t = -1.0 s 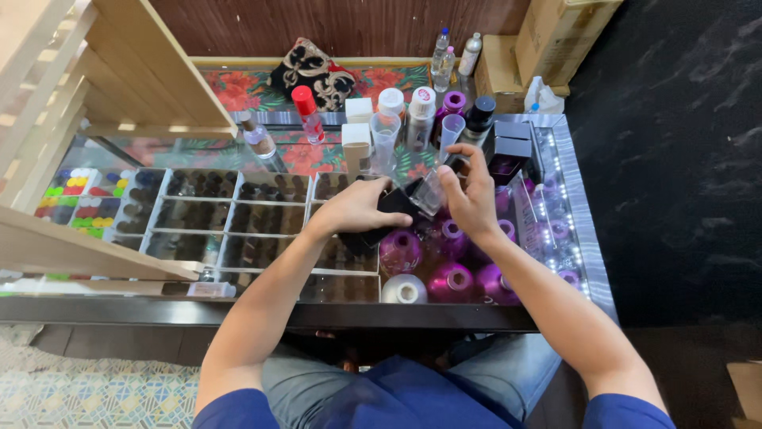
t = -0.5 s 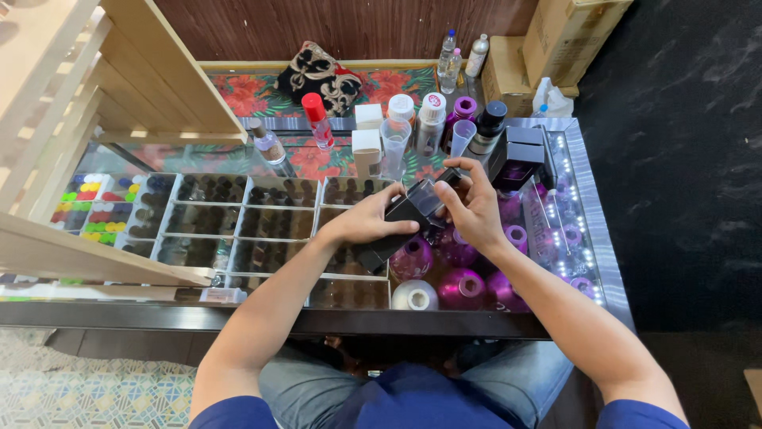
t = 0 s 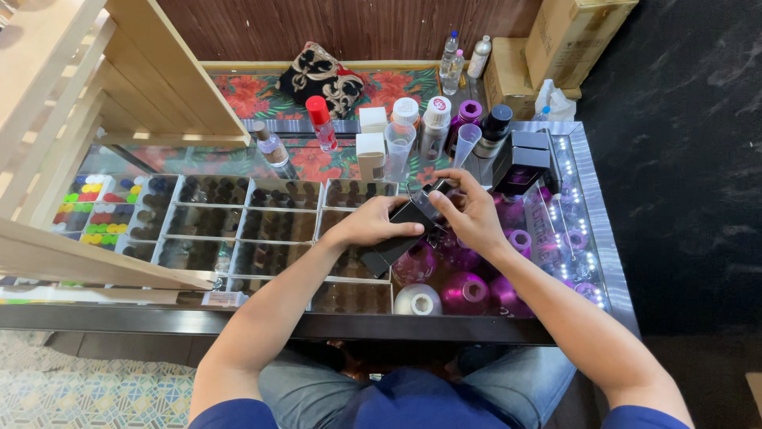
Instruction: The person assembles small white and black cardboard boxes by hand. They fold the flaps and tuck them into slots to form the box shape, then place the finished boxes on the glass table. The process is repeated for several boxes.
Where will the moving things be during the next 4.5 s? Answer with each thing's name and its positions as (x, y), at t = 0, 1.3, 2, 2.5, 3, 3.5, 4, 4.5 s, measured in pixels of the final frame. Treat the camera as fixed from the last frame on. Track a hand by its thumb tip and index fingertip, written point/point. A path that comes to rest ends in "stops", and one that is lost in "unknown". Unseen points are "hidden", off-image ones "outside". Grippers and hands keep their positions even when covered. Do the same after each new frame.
black cardboard box: (395, 237) (396, 234) (398, 230) (402, 224) stops
left hand: (427, 231)/(420, 219) (424, 227)/(418, 219) (422, 220)/(402, 188) (425, 213)/(419, 178) (421, 209)/(418, 190) (423, 210)/(407, 182) (424, 211)/(418, 177) (424, 214)/(418, 175)
right hand: (434, 193)/(437, 175) (438, 221)/(415, 199) (442, 208)/(425, 189) (437, 197)/(428, 194) (436, 195)/(438, 172) (435, 193)/(432, 181) stops

